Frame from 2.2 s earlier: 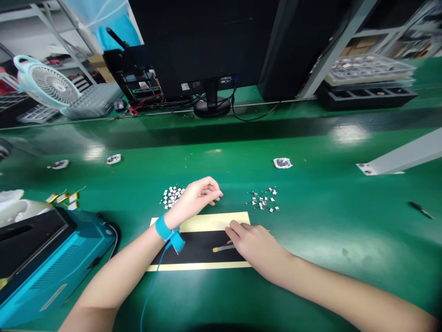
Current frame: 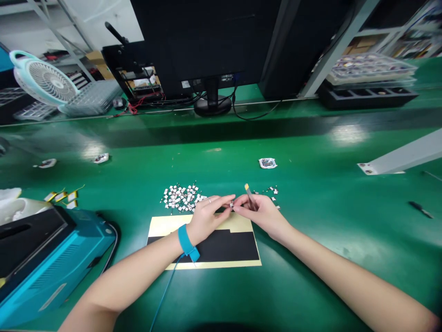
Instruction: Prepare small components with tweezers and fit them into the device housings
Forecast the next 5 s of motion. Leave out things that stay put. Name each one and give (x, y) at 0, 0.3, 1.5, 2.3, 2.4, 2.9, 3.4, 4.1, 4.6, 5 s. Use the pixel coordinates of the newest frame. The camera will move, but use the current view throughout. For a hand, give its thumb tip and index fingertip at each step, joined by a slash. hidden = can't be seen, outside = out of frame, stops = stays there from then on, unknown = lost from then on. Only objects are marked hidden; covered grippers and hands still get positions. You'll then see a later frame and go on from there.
metal tweezers with yellow end: (251, 200) (250, 201) (251, 199) (249, 199) (251, 196) (239, 220) (228, 242) (229, 236) (257, 195) (260, 195)
left hand: (230, 208)/(237, 197) (231, 209)/(239, 198) (234, 214)/(241, 197) (237, 217)/(243, 200) (233, 211)/(239, 198) (205, 198)/(205, 199) (214, 196)/(213, 194) (222, 192)/(223, 193) (233, 207)/(227, 208) (237, 214)/(238, 202)
right hand: (233, 208)/(233, 210) (234, 209)/(235, 211) (233, 212)/(232, 204) (233, 212)/(237, 213) (238, 207)/(240, 208) (237, 224)/(236, 219) (245, 232)/(235, 234) (235, 237)/(233, 233) (235, 206)/(238, 194) (239, 203)/(240, 184)

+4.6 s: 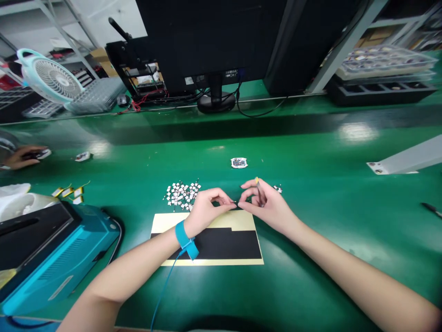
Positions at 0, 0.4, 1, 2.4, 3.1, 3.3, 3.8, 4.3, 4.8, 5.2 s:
metal tweezers with yellow end: (261, 194) (264, 194) (262, 192) (255, 199) (253, 199) (252, 198) (252, 198) (252, 198) (258, 199) (257, 196)
left hand: (236, 205)/(230, 206) (240, 213)/(241, 201) (240, 214)/(240, 211) (234, 209)/(233, 201) (236, 209)/(235, 204) (236, 210)/(235, 204) (236, 210)/(236, 204) (237, 212)/(236, 208) (237, 212)/(234, 207) (236, 212)/(239, 201)
right hand: (238, 204)/(241, 193) (242, 201)/(243, 183) (242, 202)/(245, 183) (236, 210)/(238, 210) (234, 209)/(239, 211) (234, 210)/(238, 211) (235, 210)/(239, 211) (235, 211)/(248, 212) (237, 211)/(240, 206) (235, 210)/(240, 202)

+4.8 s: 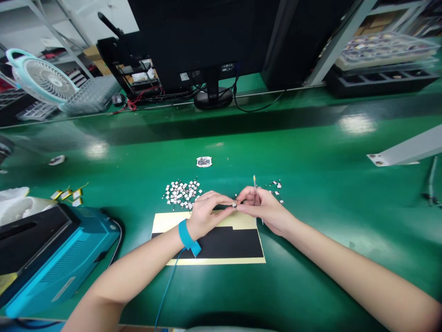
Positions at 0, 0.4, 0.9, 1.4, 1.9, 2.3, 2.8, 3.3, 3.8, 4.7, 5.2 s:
metal tweezers with yellow end: (257, 196) (256, 192) (261, 182) (228, 239) (229, 238) (228, 238) (230, 232) (252, 193) (253, 195) (252, 196) (257, 194)
left hand: (236, 209)/(233, 204) (236, 208)/(238, 198) (200, 184)/(200, 180) (196, 185)/(200, 182) (219, 195)/(224, 191) (227, 199)/(232, 198) (227, 198)/(232, 197) (228, 199)/(233, 197) (229, 203)/(234, 195) (231, 206)/(235, 197) (231, 205)/(231, 194)
right hand: (236, 207)/(240, 203) (235, 207)/(239, 199) (251, 194)/(250, 191) (234, 229)/(233, 230) (240, 229)/(236, 231) (243, 229)/(239, 234) (235, 233)/(235, 231) (235, 201)/(237, 203) (235, 203)/(236, 205) (234, 206)/(239, 209) (235, 203)/(250, 208)

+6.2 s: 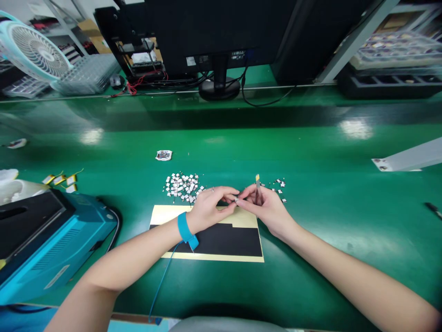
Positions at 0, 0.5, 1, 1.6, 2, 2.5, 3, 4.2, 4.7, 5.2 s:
metal tweezers with yellow end: (258, 191) (258, 191) (259, 192) (264, 186) (289, 168) (283, 191) hidden (329, 257) (350, 234) hidden
white device housing with circuit board: (164, 155) (164, 155) (164, 155) (164, 155) (151, 155) (154, 152) (227, 198) (267, 214) (284, 211) hidden
small white wired component: (237, 200) (237, 201) (238, 201) (243, 194) hidden hidden hidden hidden hidden hidden
left hand: (235, 203)/(238, 194) (236, 204)/(238, 194) (237, 204)/(239, 193) (231, 194)/(239, 177) (154, 156)/(152, 142) (160, 154)/(154, 146) (228, 204)/(225, 182) (260, 228)/(262, 215) (271, 228)/(264, 222) (336, 224)/(337, 221)
right hand: (237, 201)/(241, 199) (237, 203)/(241, 202) (238, 202)/(239, 203) (245, 196)/(246, 197) (271, 167)/(273, 182) (270, 181)/(273, 205) (256, 223)/(258, 228) (279, 242)/(273, 240) (293, 235)/(297, 230) unknown

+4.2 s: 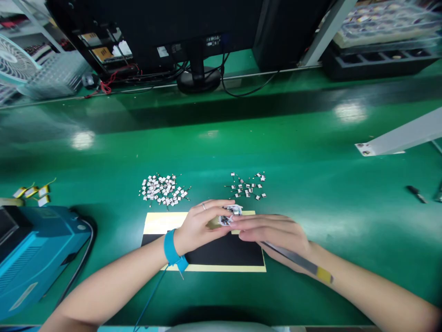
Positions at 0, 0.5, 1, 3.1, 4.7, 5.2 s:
metal tweezers with yellow end: (294, 257) (306, 236) hidden hidden hidden hidden
left hand: (233, 228)/(235, 215) (237, 230)/(227, 225) (278, 232)/(269, 232) (263, 240)/(264, 228) unknown
right hand: (249, 243)/(240, 242) (254, 238)/(253, 234) unknown

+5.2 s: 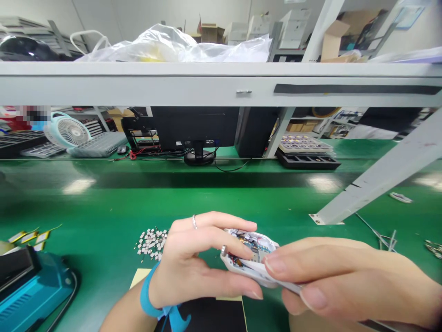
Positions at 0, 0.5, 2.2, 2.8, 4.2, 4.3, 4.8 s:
metal tweezers with yellow end: hidden (307, 290) (306, 286) (308, 298) (305, 300) (305, 302) (305, 305)
left hand: (273, 306)/(254, 262) (269, 302)/(253, 257) (270, 314)/(249, 266) (271, 316)/(249, 272) (267, 314)/(245, 258) (268, 319)/(245, 258) (266, 311)/(252, 267)

